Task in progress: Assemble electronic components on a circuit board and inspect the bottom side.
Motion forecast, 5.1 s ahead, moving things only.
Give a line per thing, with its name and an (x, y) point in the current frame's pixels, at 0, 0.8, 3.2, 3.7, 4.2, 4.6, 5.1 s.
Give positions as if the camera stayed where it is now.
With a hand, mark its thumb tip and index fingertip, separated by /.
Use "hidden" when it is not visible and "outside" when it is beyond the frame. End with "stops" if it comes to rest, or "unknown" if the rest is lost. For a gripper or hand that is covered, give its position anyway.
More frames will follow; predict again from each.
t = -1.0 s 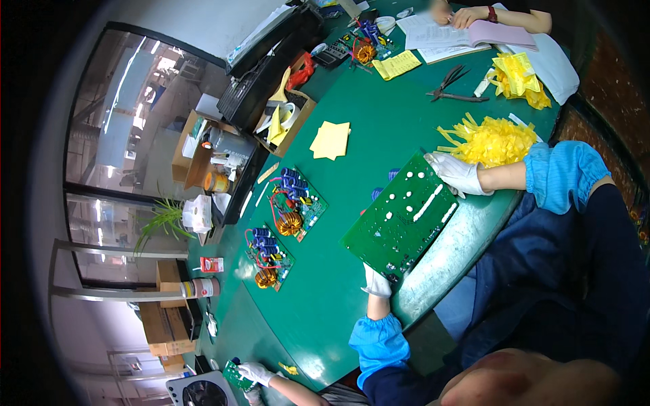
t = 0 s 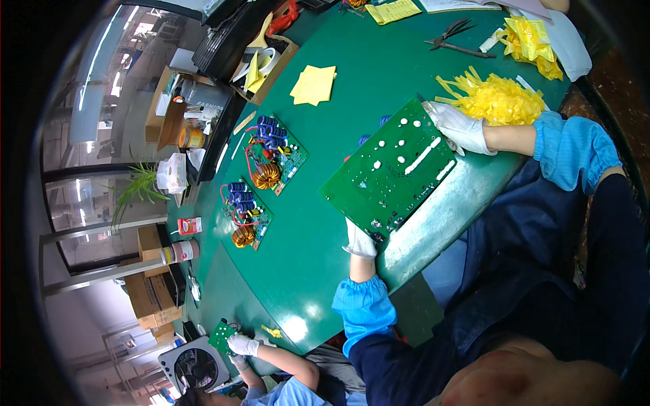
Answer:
large green circuit board: (390, 170) (390, 172) (390, 171) (389, 170) (385, 170) (388, 172) (410, 163)
right hand: (423, 113)/(424, 119) (426, 109)/(432, 126) (425, 109)/(432, 126) (426, 116)/(429, 124) (426, 119)/(428, 127) (426, 119)/(425, 122) (416, 27)/(425, 23)

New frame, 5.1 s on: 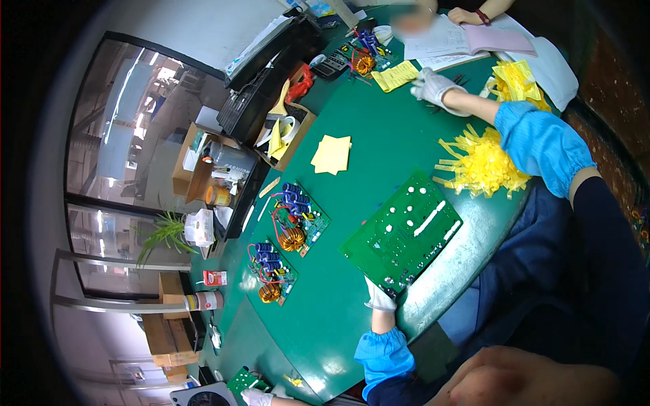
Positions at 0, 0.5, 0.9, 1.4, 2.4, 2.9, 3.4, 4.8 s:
large green circuit board: (402, 233) (390, 248) (396, 242) (385, 243) (385, 242) (391, 239) (400, 218) (383, 244)
left hand: (350, 266)/(367, 253) (351, 265)/(368, 251) (352, 280)/(369, 266) (351, 269)/(369, 255) (353, 270)/(371, 257) (355, 267)/(374, 254) (366, 266)/(374, 243) (351, 273)/(366, 260)
right hand: (389, 106)/(397, 99) (393, 77)/(392, 73) (382, 120)/(388, 118) (401, 199)/(410, 199) (396, 188)/(411, 200) (405, 186)/(407, 196) (420, 173)/(416, 174) (395, 192)/(409, 203)

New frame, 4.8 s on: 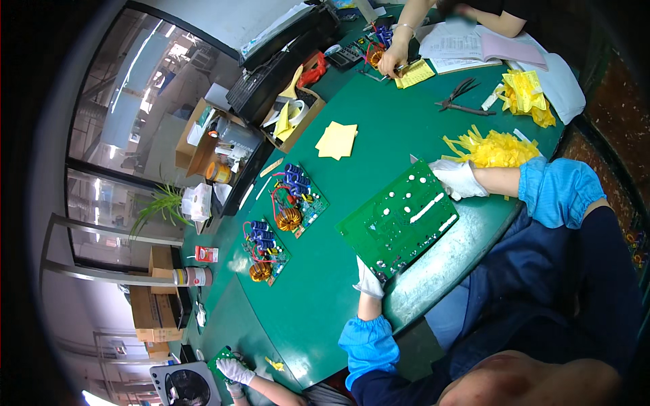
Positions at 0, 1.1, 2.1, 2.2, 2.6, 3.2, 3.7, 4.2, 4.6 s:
large green circuit board: (398, 221) (421, 198) (417, 204) (404, 217) (399, 218) (397, 218) (398, 218) (395, 217) (380, 246)
utility knife: (419, 162) hidden hidden (422, 158) (423, 161) (420, 161) (422, 161) (368, 220) (299, 291)
left hand: (360, 244)/(377, 234) (380, 229)/(381, 218) (366, 239)/(378, 228) (362, 249)/(376, 241) (354, 253)/(366, 238) (353, 255)/(366, 241) (354, 248)/(367, 236) (349, 252)/(359, 241) (372, 240)/(384, 231)
right hand: (420, 171)/(432, 185) (454, 150)/(448, 155) (452, 169)/(445, 166) (444, 182)/(439, 179) (423, 171)/(430, 184) (422, 169)/(431, 186) (423, 170)/(432, 184) (415, 112)/(411, 122) (327, 265)/(320, 257)

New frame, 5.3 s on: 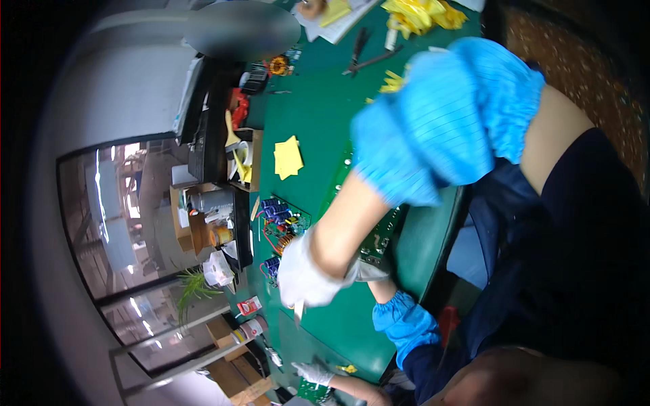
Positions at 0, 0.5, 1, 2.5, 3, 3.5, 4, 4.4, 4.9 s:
large green circuit board: (374, 231) (377, 200) stops
utility knife: (299, 310) (333, 209) (363, 126) (386, 131) (389, 128) (388, 129) (387, 131) (388, 131) (348, 173)
left hand: (358, 291)/(366, 277) (359, 255)/(367, 240) (361, 244)/(367, 229) (371, 229)/(377, 216) (371, 228)/(376, 215) (362, 228)/(368, 217) (359, 232)/(365, 221) stops
right hand: (319, 288)/(317, 279) (350, 130)/(356, 133) (354, 131)/(377, 137) (369, 130)/(374, 138) (372, 127)/(376, 137) (370, 127)/(372, 138) (370, 129)/(377, 135) (370, 128)/(375, 134) (358, 168)/(347, 161)

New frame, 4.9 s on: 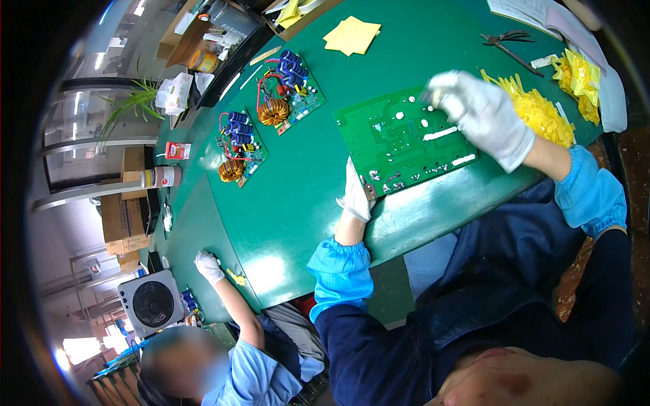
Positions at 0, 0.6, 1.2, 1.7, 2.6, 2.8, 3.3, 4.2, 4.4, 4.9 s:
utility knife: (432, 97) (418, 149) (419, 149) (421, 150) (422, 185) (427, 181) (485, 64) (482, 91) stops
left hand: (360, 153)/(377, 146) (368, 155)/(375, 148) (363, 155)/(373, 146) (365, 155)/(375, 147) (385, 160)/(386, 151) (374, 154)/(382, 149) (368, 155)/(379, 150) (360, 172)/(365, 159) (374, 178)/(373, 166) (370, 183)/(372, 171)
right hand: (447, 104)/(442, 89) (424, 147)/(414, 132) (425, 149)/(416, 133) (425, 150)/(415, 133) (429, 187)/(404, 157) (433, 193)/(417, 164) (466, 72)/(461, 73) (469, 93)/(472, 114) (476, 96)/(475, 115) (478, 99)/(476, 117)

